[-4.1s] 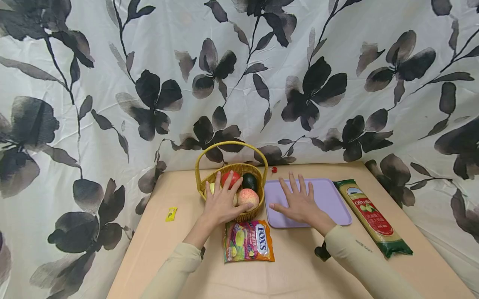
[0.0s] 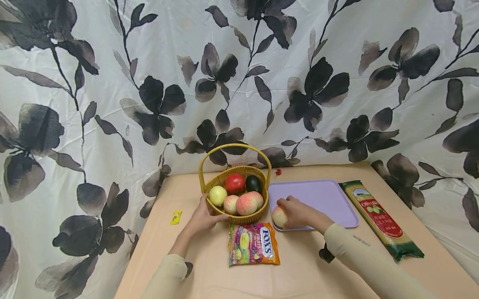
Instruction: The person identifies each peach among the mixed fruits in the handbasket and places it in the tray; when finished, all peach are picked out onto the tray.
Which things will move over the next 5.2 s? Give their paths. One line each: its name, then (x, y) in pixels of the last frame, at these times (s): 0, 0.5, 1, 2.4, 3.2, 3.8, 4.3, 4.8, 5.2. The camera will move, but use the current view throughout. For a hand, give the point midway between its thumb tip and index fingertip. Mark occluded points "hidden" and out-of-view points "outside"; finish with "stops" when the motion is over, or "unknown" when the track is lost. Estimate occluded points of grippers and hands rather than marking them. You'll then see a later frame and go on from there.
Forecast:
pink and cream peach: (247, 204) (247, 204) (247, 204) (247, 204) (245, 206) (284, 193) (310, 214) (308, 218) (309, 219)
right hand: (280, 219) (279, 222) (279, 221) (250, 203) (240, 208) (283, 196) (307, 215) (304, 219) (305, 221)

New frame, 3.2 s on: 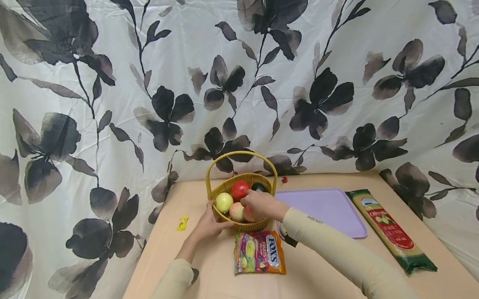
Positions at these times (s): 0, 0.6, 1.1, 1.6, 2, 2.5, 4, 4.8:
pink and cream peach: (251, 213) (290, 199) (316, 221) (314, 226) (315, 226) (315, 226) hidden (313, 226)
pink and cream peach: (261, 207) (261, 207) (261, 207) (261, 207) (261, 207) (261, 207) (257, 208) (266, 194)
right hand: (246, 214) (289, 202) (313, 222) (310, 227) (311, 229) (305, 224) (256, 209) (266, 194)

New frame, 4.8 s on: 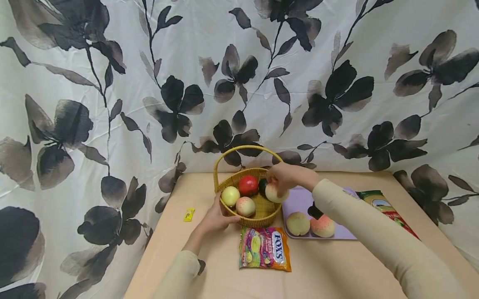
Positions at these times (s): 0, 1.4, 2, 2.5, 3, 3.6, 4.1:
pink and cream peach: (276, 192) (349, 226) stops
right hand: (276, 191) (347, 226) (343, 226) (336, 218) (277, 203) (242, 207) (237, 207)

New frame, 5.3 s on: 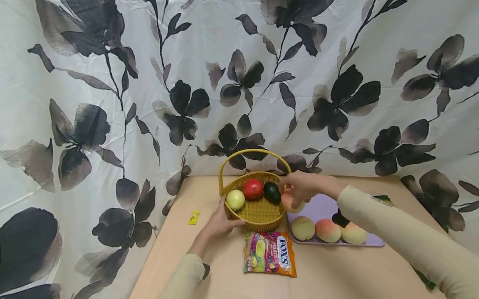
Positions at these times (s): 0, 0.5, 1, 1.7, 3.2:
pink and cream peach: (328, 231) (328, 231) (328, 231) (328, 231) (326, 212)
pink and cream peach: (293, 200) (356, 204) (380, 225) (378, 231) hidden
right hand: (287, 203) (350, 207) (373, 225) (372, 232) (323, 216)

